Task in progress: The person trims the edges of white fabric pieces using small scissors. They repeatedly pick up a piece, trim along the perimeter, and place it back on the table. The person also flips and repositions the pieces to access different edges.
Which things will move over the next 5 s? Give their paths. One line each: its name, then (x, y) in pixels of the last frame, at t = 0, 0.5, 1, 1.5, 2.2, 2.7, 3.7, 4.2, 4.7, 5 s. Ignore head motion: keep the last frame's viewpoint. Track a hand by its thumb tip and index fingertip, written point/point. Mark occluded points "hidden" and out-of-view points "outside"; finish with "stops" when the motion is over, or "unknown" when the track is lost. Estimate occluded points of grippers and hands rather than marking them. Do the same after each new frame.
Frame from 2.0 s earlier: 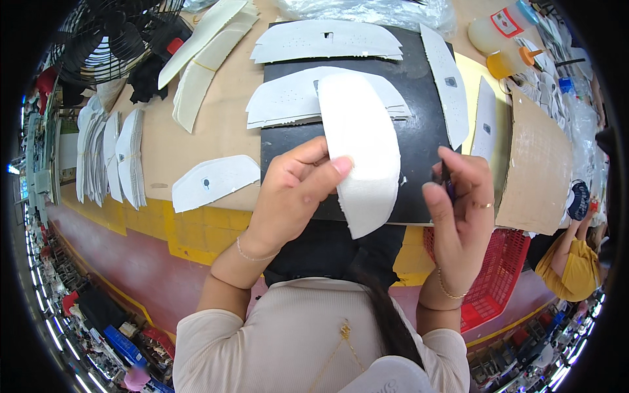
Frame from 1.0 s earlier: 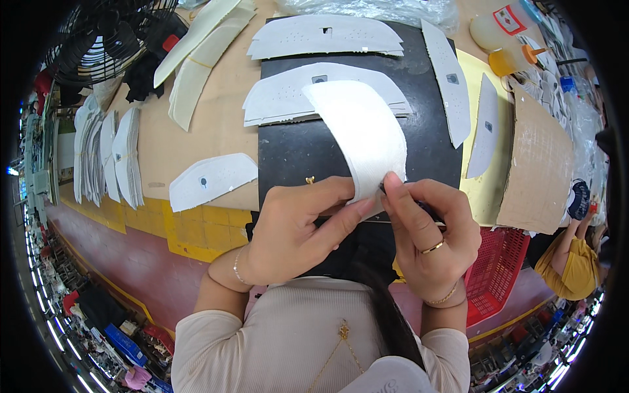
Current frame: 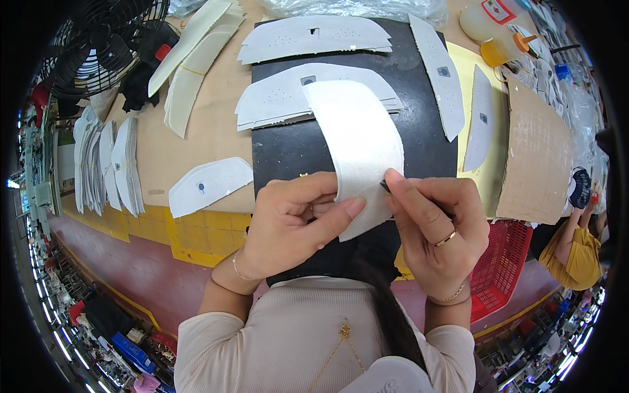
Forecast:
white fabric piece with grey logo: (362, 152) (351, 149) (340, 146) (330, 142) (323, 147) (322, 145) (315, 144) (304, 163) (319, 144) (313, 148)
small black scissors: (391, 189) (391, 187) (390, 182) (390, 185) (388, 172) (384, 170) (392, 170) (386, 169) stops
left hand: (356, 204)/(363, 186) (361, 192)/(355, 152) (359, 203)/(364, 175) (360, 201)/(367, 177) (354, 188)/(363, 153) (356, 189)/(363, 152) (350, 188)/(358, 147) (357, 204)/(353, 161) (348, 182)/(352, 144) (352, 189)/(354, 151)
right hand: (391, 200)/(389, 178) (394, 198)/(394, 166) (388, 194)/(391, 165) (392, 194)/(388, 170) (383, 185)/(389, 154) (382, 186)/(387, 154) (387, 184)/(396, 152) (383, 183)/(390, 153) (384, 180)/(393, 151) (382, 182)/(388, 152)

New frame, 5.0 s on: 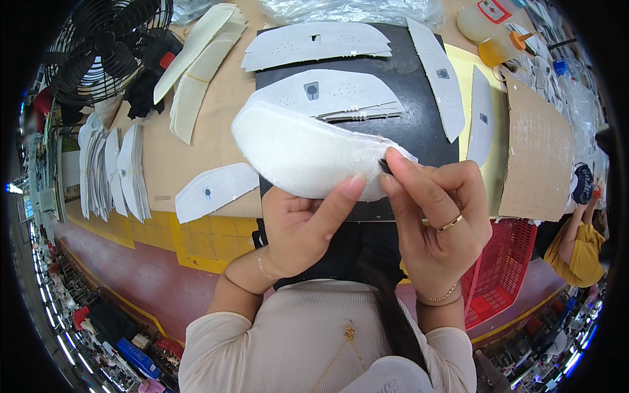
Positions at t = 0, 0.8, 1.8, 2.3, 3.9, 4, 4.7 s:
white fabric piece with grey logo: (316, 152) (320, 142) (324, 135) (345, 131) (362, 141) (362, 141) (382, 168)
small black scissors: (387, 168) (386, 178) (384, 181) (383, 183) (383, 195) (383, 194) (389, 195)
left hand: (355, 191)/(356, 154) (348, 192)/(332, 133) (354, 203)/(338, 134) (351, 195)/(321, 109) (355, 202)/(330, 117) (355, 202)/(329, 116) (354, 202)/(356, 175)
right hand: (385, 184)/(389, 154) (389, 189)/(392, 161) (394, 188)/(383, 166) (385, 199)/(384, 169) (394, 209)/(384, 174) (395, 209)/(384, 174) (393, 204)/(385, 176)

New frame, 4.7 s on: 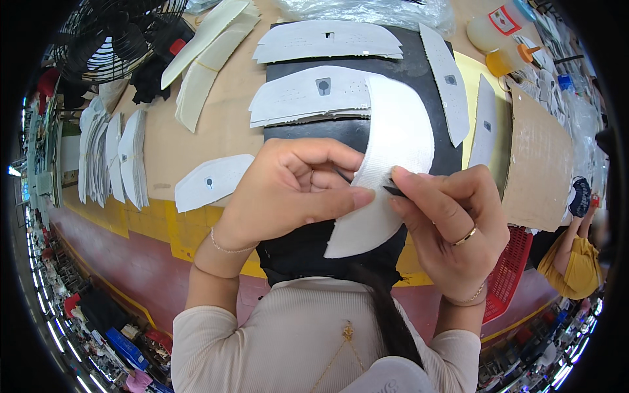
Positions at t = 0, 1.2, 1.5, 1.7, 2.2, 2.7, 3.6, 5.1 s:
white fabric piece with grey logo: (391, 165) (385, 180) (371, 95) (415, 140) (415, 160) (391, 178) (395, 177) (388, 152)
small black scissors: (397, 192) (445, 204) (456, 207) (434, 191) (459, 185) (466, 207) (430, 219) (444, 203)
left hand: (362, 197)/(364, 171) (370, 188)/(375, 178) (349, 172)/(362, 136) (373, 190)/(396, 161) (360, 226)/(343, 137) (366, 201)/(374, 175) (381, 208)/(371, 138) (376, 191)/(368, 149)
right hand: (399, 202)/(396, 172) (414, 195)/(400, 172) (389, 222)/(433, 148) (394, 171)/(399, 149) (427, 164)/(412, 158) (441, 209)/(460, 164) (411, 226)/(407, 195) (418, 198)/(425, 156)

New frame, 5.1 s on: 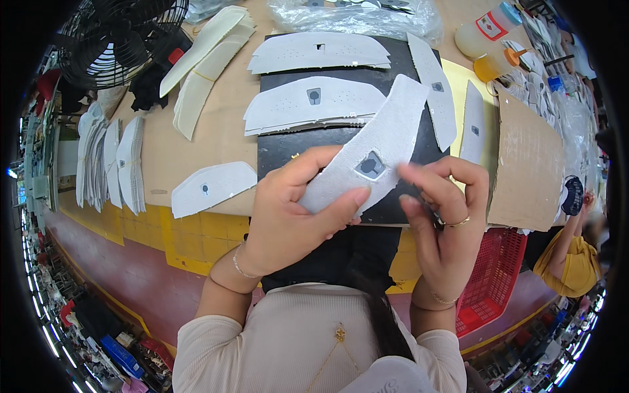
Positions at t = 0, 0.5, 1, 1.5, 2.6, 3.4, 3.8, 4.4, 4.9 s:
white fabric piece with grey logo: (374, 157) (378, 173) (382, 177) (385, 182) (381, 179) (383, 184) (382, 184) (376, 149) (380, 177)
small black scissors: (429, 204) (400, 194) (412, 204) hidden (400, 226) hidden hidden (438, 209) (421, 212)
left hand: (363, 194)/(355, 155) (362, 206)/(363, 169) (366, 213)/(366, 177) (366, 219)/(373, 180) (363, 214)/(369, 189) (372, 219)/(373, 190) (373, 218)/(377, 191) (358, 195)/(355, 150) (364, 205)/(366, 162)
right hand: (404, 201)/(408, 160) (406, 209)/(392, 165) (414, 215)/(405, 174) (410, 225)/(394, 187) (395, 243)/(373, 215) (409, 216)/(387, 181) (407, 209)/(385, 184) (416, 205)/(416, 174) (403, 232)/(390, 202)

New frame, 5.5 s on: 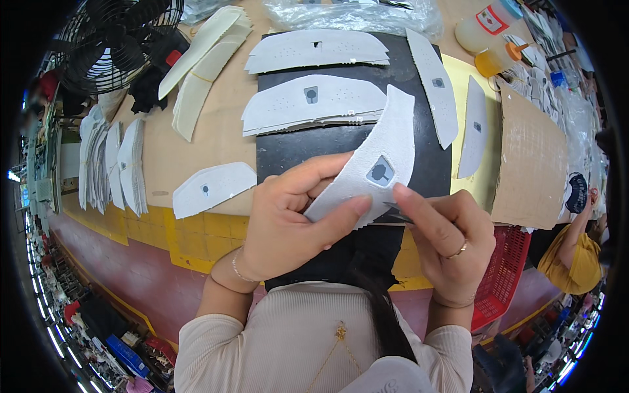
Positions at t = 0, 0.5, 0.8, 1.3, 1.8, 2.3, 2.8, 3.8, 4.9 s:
white fabric piece with grey logo: (375, 165) (378, 166) (383, 156) (375, 152) (377, 162) (375, 169) (374, 166) (395, 168) (441, 167)
small black scissors: (401, 216) hidden hidden hidden (419, 199) hidden hidden hidden (470, 210)
left hand: (363, 204)/(360, 157) (363, 204)/(359, 154) (367, 202)/(365, 148) (362, 198)/(357, 147) (357, 197)/(348, 150) (358, 207)/(354, 159) (356, 201)/(348, 155) (355, 198)/(352, 149) (307, 163)/(291, 133)
right hand: (408, 223)/(393, 191) (399, 252)/(377, 230) (395, 213)/(382, 182) (391, 240)/(390, 201) (415, 214)/(418, 176) (417, 213)/(402, 178) (412, 246)/(399, 220) (405, 293)/(380, 293) (434, 188)/(442, 178)

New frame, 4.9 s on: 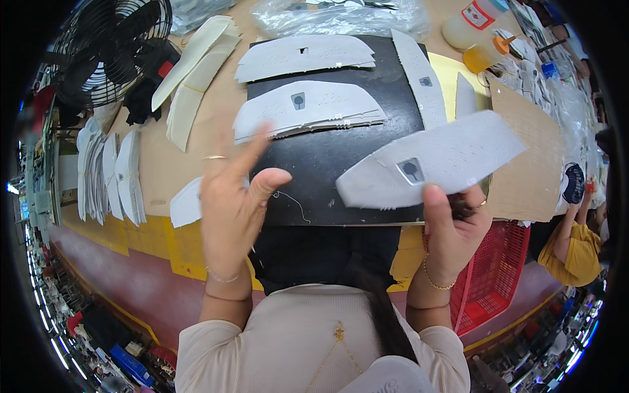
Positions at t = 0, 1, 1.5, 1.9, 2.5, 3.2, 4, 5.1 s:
white fabric piece with grey logo: (428, 165) (344, 204) (349, 207) (355, 212) (361, 209) (373, 235) (312, 228) (117, 218)
white fabric backing piece: hidden hidden hidden hidden hidden hidden (393, 235) (370, 220)
small black scissors: (460, 206) (419, 258) (390, 290) (422, 234) (430, 238) (425, 252) (464, 222) (462, 226)
left hand: (293, 169)/(278, 140) (338, 222)/(342, 229) (361, 239)/(356, 236) (358, 231)/(361, 231) (366, 247)/(366, 237) (365, 272)/(361, 265) (324, 240)/(326, 221) (88, 251)/(85, 226)
right hand: (422, 186)/(430, 176) (358, 237)/(373, 217) (376, 247)/(375, 226) (367, 235)/(374, 222) (383, 235)/(386, 226) (374, 285)/(400, 266) (426, 238)/(435, 247) (447, 226)/(436, 233)

